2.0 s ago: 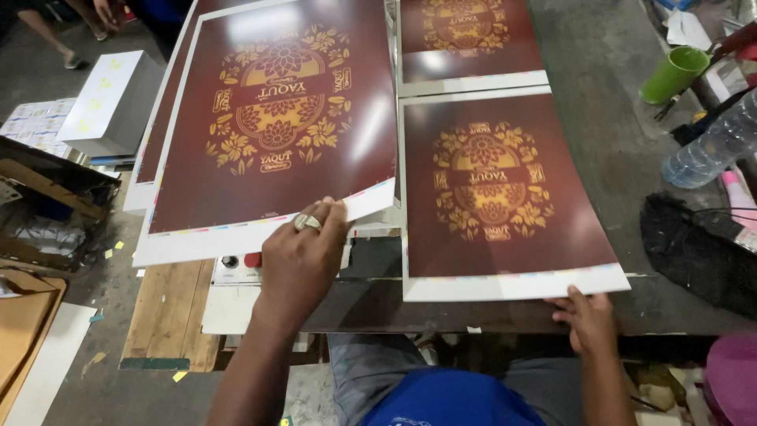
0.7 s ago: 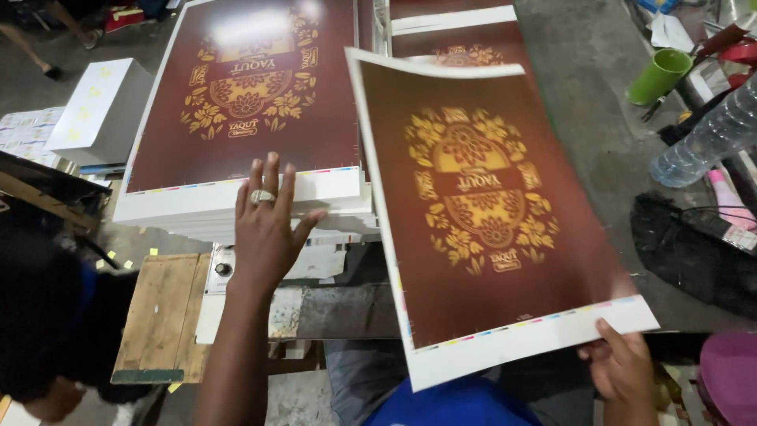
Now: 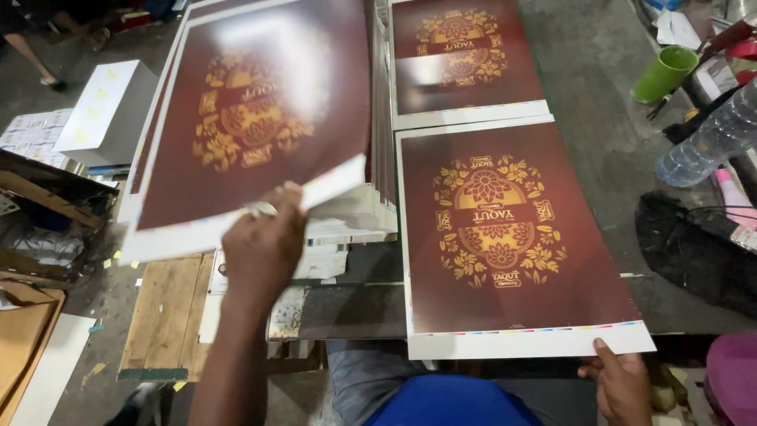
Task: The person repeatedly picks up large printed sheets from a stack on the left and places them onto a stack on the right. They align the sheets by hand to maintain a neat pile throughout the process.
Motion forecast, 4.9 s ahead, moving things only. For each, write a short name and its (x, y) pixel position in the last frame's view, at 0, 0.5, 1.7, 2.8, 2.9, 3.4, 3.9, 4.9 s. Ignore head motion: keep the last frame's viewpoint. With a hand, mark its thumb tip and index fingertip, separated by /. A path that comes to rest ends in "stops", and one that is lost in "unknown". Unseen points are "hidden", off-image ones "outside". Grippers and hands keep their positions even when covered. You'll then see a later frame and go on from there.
maroon and gold printed sheet: (492, 220) (483, 179) (455, 21) (455, 21) (455, 21) (455, 21) (455, 21) hidden
maroon and gold printed sheet: (255, 104) (273, 129) (503, 200) (483, 185) (482, 179) (454, 42) stops
maroon and gold printed sheet: (151, 118) (151, 118) (251, 82) (270, 105) (275, 121) (356, 154) (457, 189) (497, 222)
maroon and gold printed sheet: hidden hidden hidden (156, 119) (156, 119) (156, 119) (156, 119) (264, 112)
left hand: (302, 204)/(291, 193) (350, 249)/(338, 230) (328, 218)/(287, 174) (321, 201)/(317, 199) (340, 222)/(332, 214) (483, 304)/(471, 279) (319, 211)/(306, 182) (315, 213)/(308, 207)
right hand: (596, 340)/(600, 331) (580, 288)/(577, 280) (618, 330)/(620, 318) (569, 279)/(568, 273) (571, 275)/(564, 271) (496, 282)/(481, 261) (585, 310)/(584, 301) (592, 338)/(595, 329)

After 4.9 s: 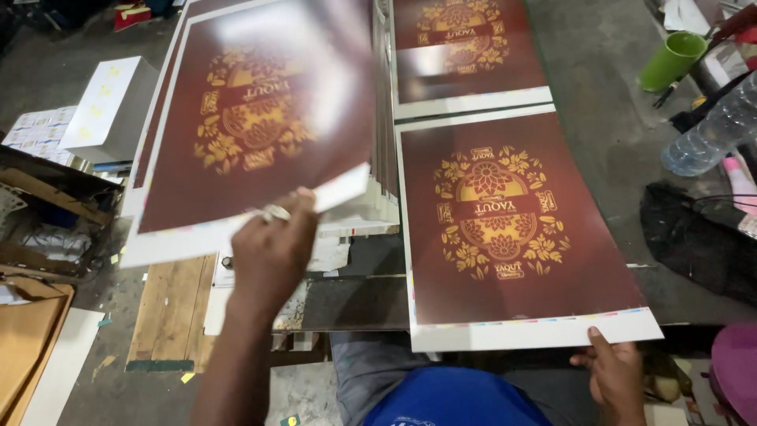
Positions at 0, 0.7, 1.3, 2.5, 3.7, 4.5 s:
maroon and gold printed sheet: (493, 212) (441, 23) (441, 23) (441, 23) (441, 23) hidden
maroon and gold printed sheet: (258, 104) (293, 133) (421, 160) (489, 208) (450, 7) (450, 7)
maroon and gold printed sheet: (154, 118) (154, 118) (154, 118) (243, 72) (384, 145) (498, 212)
maroon and gold printed sheet: hidden hidden hidden (328, 138) (328, 138) (248, 80)
left hand: (312, 207)/(305, 200) (422, 273)/(407, 251) (363, 243)/(350, 220) (262, 158)/(266, 161) (433, 292)/(410, 251) (313, 212)/(288, 178)
right hand: (593, 329)/(596, 319) (528, 278)/(526, 258) (569, 288)/(565, 281) (591, 324)/(593, 314) (539, 270)/(535, 256) (599, 329)/(602, 324)

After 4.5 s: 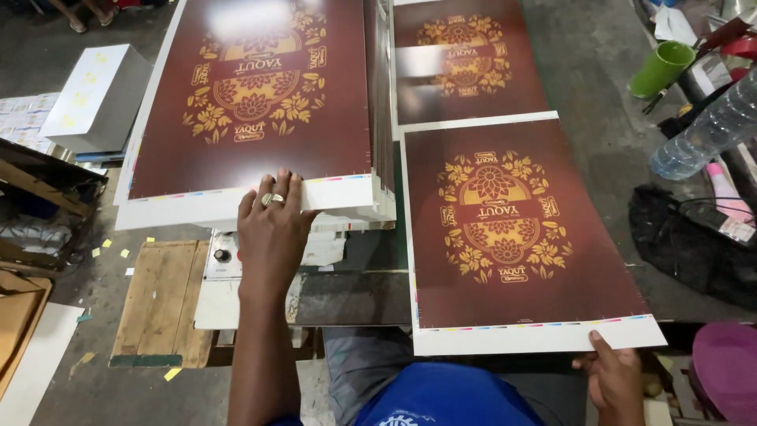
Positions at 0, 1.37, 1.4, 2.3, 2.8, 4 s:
maroon and gold printed sheet: (498, 215) (510, 114) stops
maroon and gold printed sheet: (255, 73) (369, 126) (378, 126) (507, 211) (487, 208) (458, 15)
maroon and gold printed sheet: hidden (216, 77) (216, 77) (259, 80) (269, 112) (396, 144)
left hand: (316, 210)/(292, 174) (486, 304)/(473, 270) (488, 312)/(476, 277) (325, 222)/(309, 184) (308, 231)/(311, 211) (447, 340)/(439, 274)
right hand: (592, 333)/(595, 328) (503, 265)/(491, 250) (508, 263)/(497, 250) (604, 339)/(606, 328) (572, 324)/(571, 317) (533, 283)/(528, 269)

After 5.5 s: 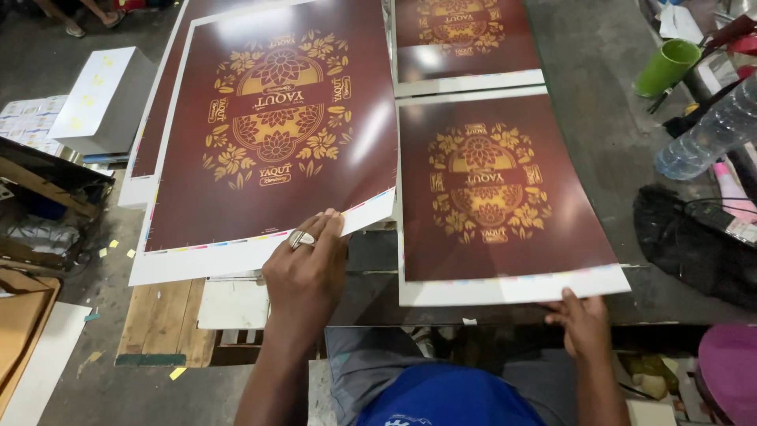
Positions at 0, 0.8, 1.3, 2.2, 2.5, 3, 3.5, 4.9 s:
maroon and gold printed sheet: (484, 183) (467, 13) (467, 13) (467, 13) (467, 13) (467, 13) (467, 13) hidden
maroon and gold printed sheet: (278, 106) (368, 140) (467, 168) (494, 206) (484, 176) (483, 13) stops
maroon and gold printed sheet: (156, 106) (156, 106) (156, 106) (275, 102) (277, 101) (334, 126) (429, 148) (487, 177)
maroon and gold printed sheet: hidden hidden hidden (156, 102) (156, 102) (156, 102) (156, 102) (279, 107)
left hand: (341, 232)/(337, 214) (500, 312)/(488, 281) (328, 205)/(319, 184) (321, 212)/(322, 201) (336, 224)/(333, 211) (453, 280)/(441, 265) (372, 251)/(345, 216) (326, 232)/(324, 217)
right hand: (566, 289)/(568, 278) (502, 281)/(488, 264) (597, 305)/(598, 293) (588, 324)/(592, 315) (571, 275)/(573, 265) (502, 285)/(494, 263) (561, 288)/(558, 277) (570, 278)/(567, 272)

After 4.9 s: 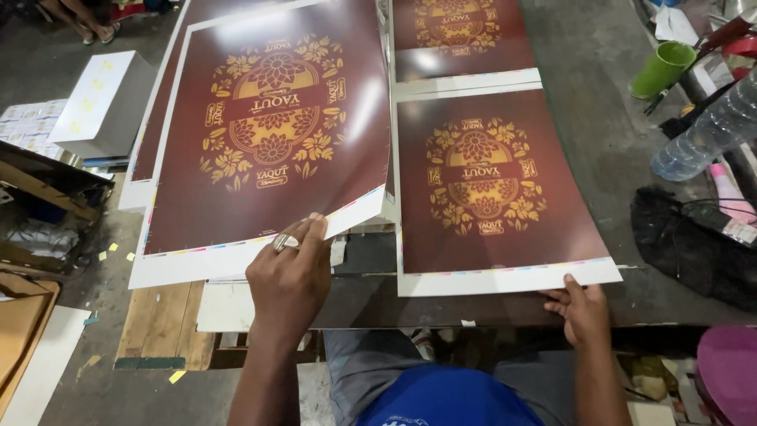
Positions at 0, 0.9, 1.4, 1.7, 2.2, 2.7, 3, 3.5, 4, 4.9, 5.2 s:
maroon and gold printed sheet: (483, 178) (461, 39) (461, 39) (461, 39) (461, 39) (461, 39) (461, 39) hidden hidden hidden hidden
maroon and gold printed sheet: (274, 111) (400, 142) (502, 183) (505, 204) (484, 195) (454, 10) stops
maroon and gold printed sheet: (155, 106) (155, 106) (155, 106) (258, 72) (275, 106) (276, 117) (332, 136) (428, 154) (497, 204) (480, 174) (479, 152)
maroon and gold printed sheet: hidden hidden hidden hidden (154, 113) (154, 113) (154, 113) (154, 113) (254, 76) (265, 104) (256, 104)
left hand: (323, 233)/(320, 219) (441, 293)/(422, 256) (333, 203)/(294, 163) (309, 207)/(300, 183) (330, 228)/(323, 210) (344, 242)/(339, 227) (462, 293)/(449, 271) (358, 244)/(345, 211) (346, 217)/(309, 170) (327, 240)/(321, 214) (280, 206)/(280, 186)
right hand: (568, 277)/(565, 271) (534, 279)/(527, 264) (604, 324)/(605, 316) (605, 332)/(608, 322) (570, 316)/(573, 304) (545, 288)/(547, 273) (494, 289)/(474, 266) (568, 285)/(569, 273) (606, 332)/(614, 320) (563, 267)/(567, 257) (554, 284)/(564, 270)

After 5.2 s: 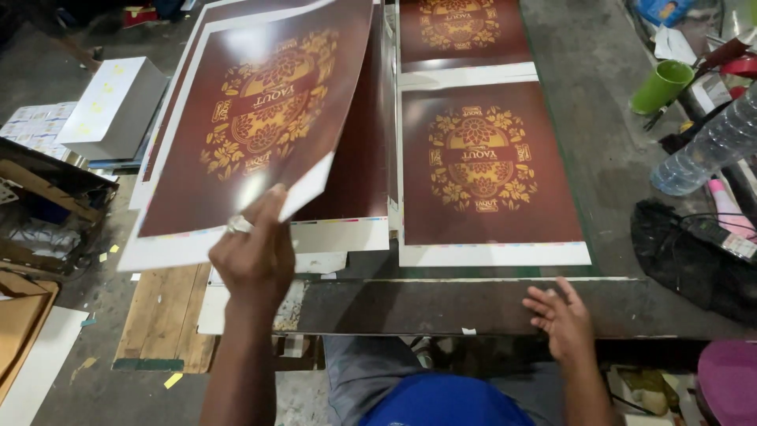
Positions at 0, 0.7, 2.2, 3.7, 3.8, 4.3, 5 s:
maroon and gold printed sheet: (265, 109) (416, 146) (460, 55) stops
maroon and gold printed sheet: (355, 166) (355, 166) (290, 123) (498, 223) (497, 222) (484, 200) (498, 143)
maroon and gold printed sheet: hidden hidden (171, 107) (266, 84) (265, 90) (280, 113) (350, 131)
left hand: (285, 208)/(285, 189) (410, 294)/(399, 262) (338, 237)/(337, 226) (312, 213)/(302, 185) (295, 199)/(295, 190) (326, 231)/(321, 218) (454, 281)/(446, 263)
right hand: (551, 292)/(561, 279) (548, 281)/(548, 268) (564, 298)/(570, 287) (602, 345)/(604, 336) (600, 345)/(602, 336) (577, 312)/(580, 303) (502, 287)/(499, 261)

